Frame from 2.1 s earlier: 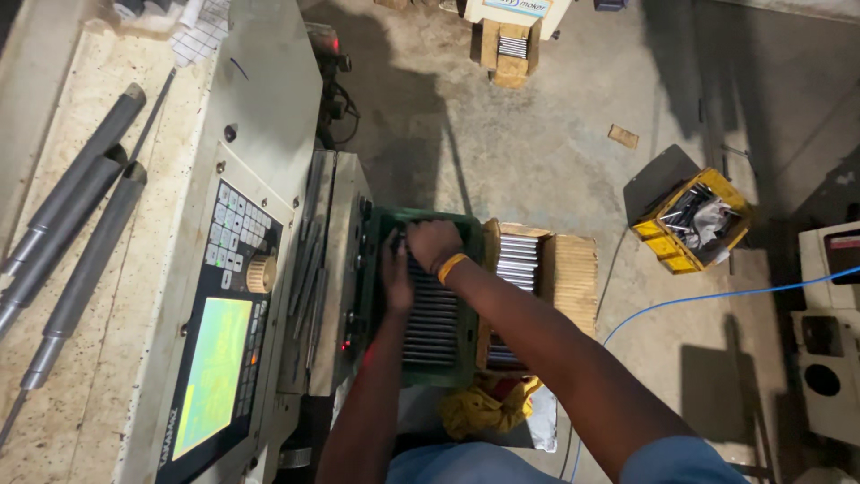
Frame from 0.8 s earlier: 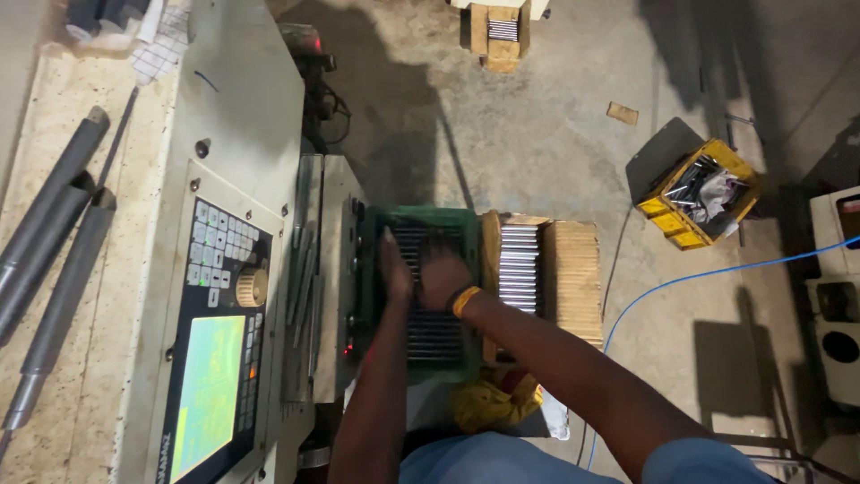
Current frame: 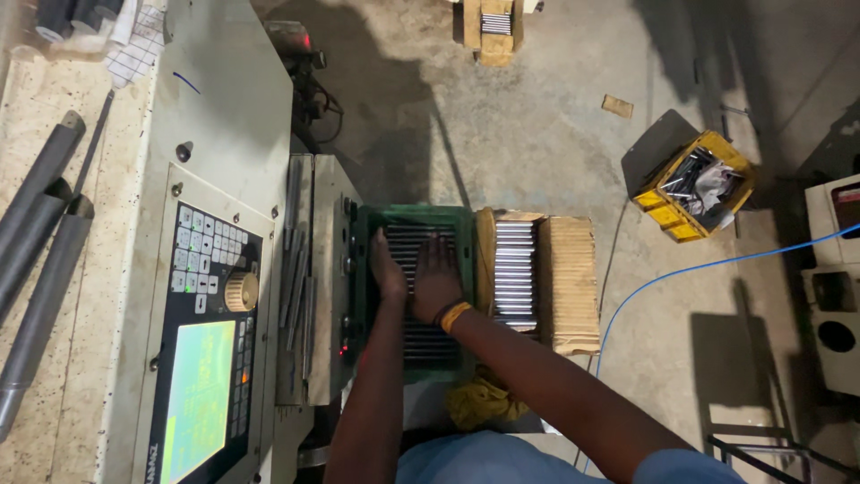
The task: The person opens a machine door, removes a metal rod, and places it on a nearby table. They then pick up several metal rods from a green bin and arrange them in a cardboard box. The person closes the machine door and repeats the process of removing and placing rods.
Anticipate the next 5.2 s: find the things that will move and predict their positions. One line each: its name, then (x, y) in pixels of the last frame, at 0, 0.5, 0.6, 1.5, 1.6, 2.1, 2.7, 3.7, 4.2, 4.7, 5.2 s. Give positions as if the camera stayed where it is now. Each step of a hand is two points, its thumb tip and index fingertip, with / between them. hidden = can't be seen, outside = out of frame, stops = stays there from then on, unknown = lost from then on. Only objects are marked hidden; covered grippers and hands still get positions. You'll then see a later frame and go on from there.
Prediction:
short shiny steel rod: hidden hidden hidden (426, 226) (427, 224) (413, 253) (447, 259) (428, 216) hidden hidden hidden
left hand: (380, 226)/(376, 208) (387, 212)/(371, 215) (388, 212)/(373, 211) (399, 210)/(395, 211) (399, 211)/(394, 213) (381, 255)/(380, 256) (414, 241)/(386, 230) (406, 227)/(394, 218) (407, 227)/(389, 214) stops
right hand: (405, 289)/(425, 232) (411, 284)/(422, 231) (414, 281)/(421, 233) (418, 282)/(423, 238) (421, 279)/(424, 243) (428, 288)/(431, 264) (452, 271)/(452, 260) (437, 225)/(430, 214) (419, 237)/(420, 230) (417, 231)/(422, 229) (425, 246)/(430, 245)

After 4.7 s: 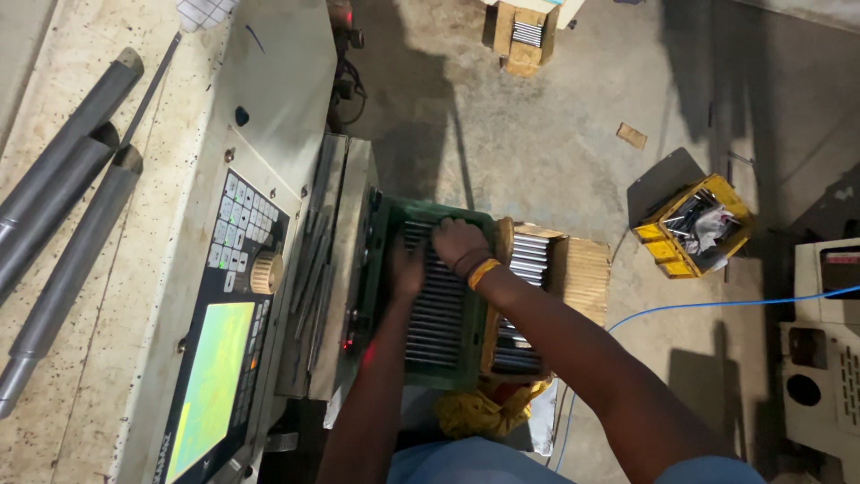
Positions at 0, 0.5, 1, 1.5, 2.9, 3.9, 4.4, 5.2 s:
left hand: (427, 228)/(406, 210) (424, 224)/(409, 208) (423, 218)/(406, 206) (417, 211)/(409, 211) (412, 218)/(400, 218) (399, 267)/(394, 286) (408, 266)/(398, 283) (419, 303)/(401, 287)
right hand: (430, 232)/(435, 230) (435, 248)/(440, 247) (429, 256)/(434, 242) (425, 265)/(436, 230) (400, 369)/(410, 331) (399, 369)/(399, 329) (399, 378)/(409, 336) (503, 322)/(503, 307)

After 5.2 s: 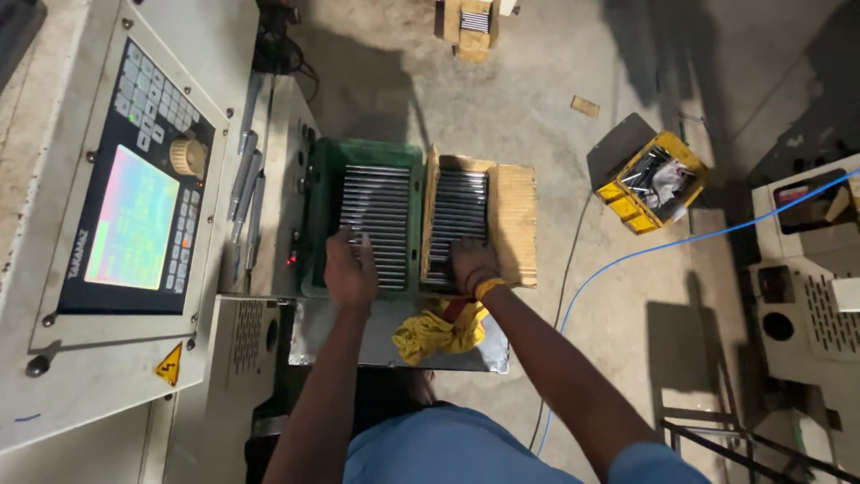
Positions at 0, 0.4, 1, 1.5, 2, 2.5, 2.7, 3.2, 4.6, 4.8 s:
short shiny steel rod: hidden hidden hidden hidden (471, 228) (418, 329) (389, 362) (336, 399) outside outside
short shiny steel rod: hidden hidden hidden hidden (477, 234) (421, 309) (408, 353) hidden outside outside
left hand: (366, 241)/(349, 229) (369, 243)/(353, 233) (374, 247)/(365, 241) (377, 249)/(368, 242) (380, 239)/(376, 240) (389, 303)/(401, 308) (350, 344)/(367, 345) (302, 388)/(317, 388) outside outside
right hand: (455, 262)/(454, 249) (449, 265)/(450, 254) (449, 205)/(447, 183) (455, 205)/(456, 204) (462, 204)/(462, 206) (413, 307)/(404, 318) (386, 345)/(390, 361) (355, 396)/(350, 368) outside outside

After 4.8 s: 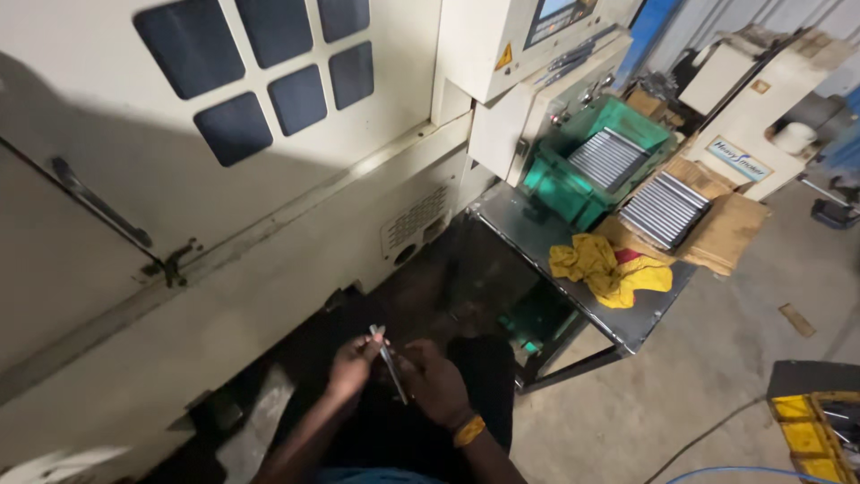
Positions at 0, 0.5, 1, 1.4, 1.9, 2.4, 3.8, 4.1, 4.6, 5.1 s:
short shiny steel rod: (390, 364) (378, 366) (385, 373) (323, 412) (175, 344) (157, 206) hidden hidden (142, 202) (144, 196)
left hand: (382, 334)/(389, 344) (366, 340)/(375, 350) (367, 344)/(378, 358) (284, 402)/(300, 404) (148, 324)/(135, 323) (145, 165)/(136, 154) (138, 127)/(139, 148) (155, 145)/(121, 127) (144, 157)/(142, 156) (133, 157)/(127, 149)
right hand: (402, 362)/(408, 349) (405, 360)/(401, 351) (411, 346)/(394, 347) (294, 387)/(291, 385) (209, 320)/(225, 304) (190, 260)/(193, 215) (159, 260)/(129, 247) (179, 246)/(184, 197) (195, 252)/(203, 204) (170, 263)/(177, 213)

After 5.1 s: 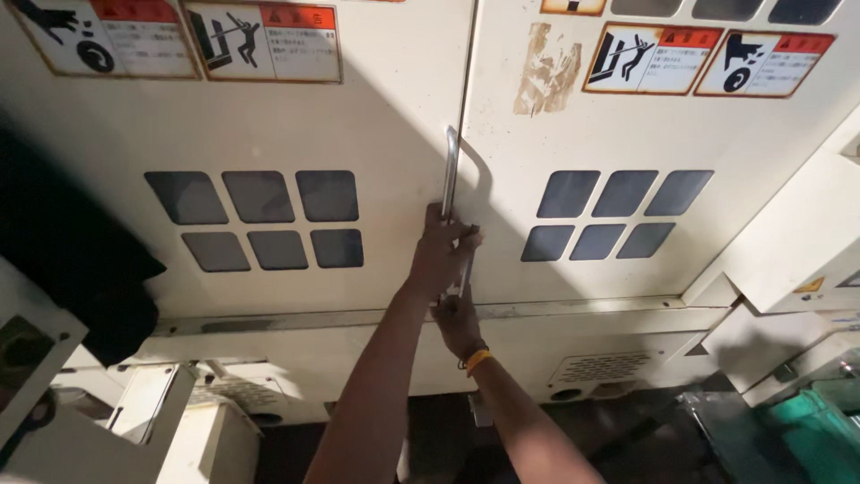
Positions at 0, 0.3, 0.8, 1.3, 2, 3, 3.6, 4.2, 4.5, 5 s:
short shiny steel rod: (468, 265) (457, 268) (434, 361) (431, 381) (444, 386) (519, 374) outside (743, 475) (646, 392) (423, 445)
short shiny steel rod: hidden hidden (452, 386) (448, 399) (451, 408) (514, 418) outside outside outside (456, 427)
left hand: (479, 241)/(476, 233) (463, 253)/(464, 248) (431, 328)/(438, 334) (435, 345)/(435, 358) (453, 351)/(444, 358) (540, 347)/(525, 344) (840, 459)/(796, 465) (792, 440)/(761, 455) (659, 402)/(622, 394) (414, 417)/(414, 422)
right hand: (433, 307)/(455, 276) (437, 308)/(456, 274) (452, 391)/(459, 380) (449, 396)/(458, 390) (451, 407)/(456, 396) (520, 406)/(528, 397) outside outside (600, 479)/outside (445, 428)/(461, 423)

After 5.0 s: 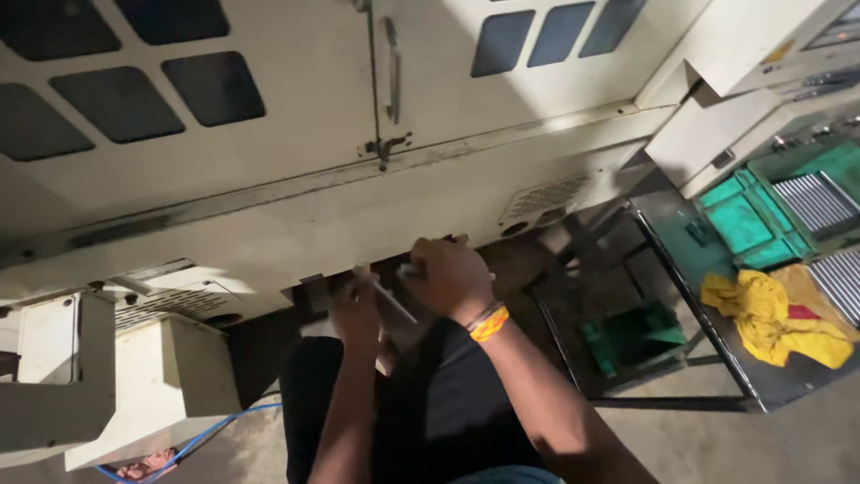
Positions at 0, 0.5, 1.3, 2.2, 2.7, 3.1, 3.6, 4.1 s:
short shiny steel rod: (388, 297) (382, 332) (386, 334) (387, 333) (381, 330) (375, 325) (372, 328) (387, 333)
short shiny steel rod: (419, 272) (386, 277) (404, 318) (408, 321) (405, 318) (404, 314) (407, 310) (413, 322)
left hand: (373, 275)/(373, 279) (359, 313)/(374, 330) (368, 315)/(375, 318) (369, 316)/(376, 314) (365, 309)/(368, 308) (355, 301)/(362, 306) (361, 305)/(365, 309) (373, 311)/(378, 325)
right hand: (409, 276)/(424, 267) (367, 287)/(371, 274) (427, 290)/(418, 296) (422, 292)/(417, 298) (403, 284)/(403, 294) (407, 287)/(402, 299) (412, 282)/(406, 292) (416, 298)/(412, 301)

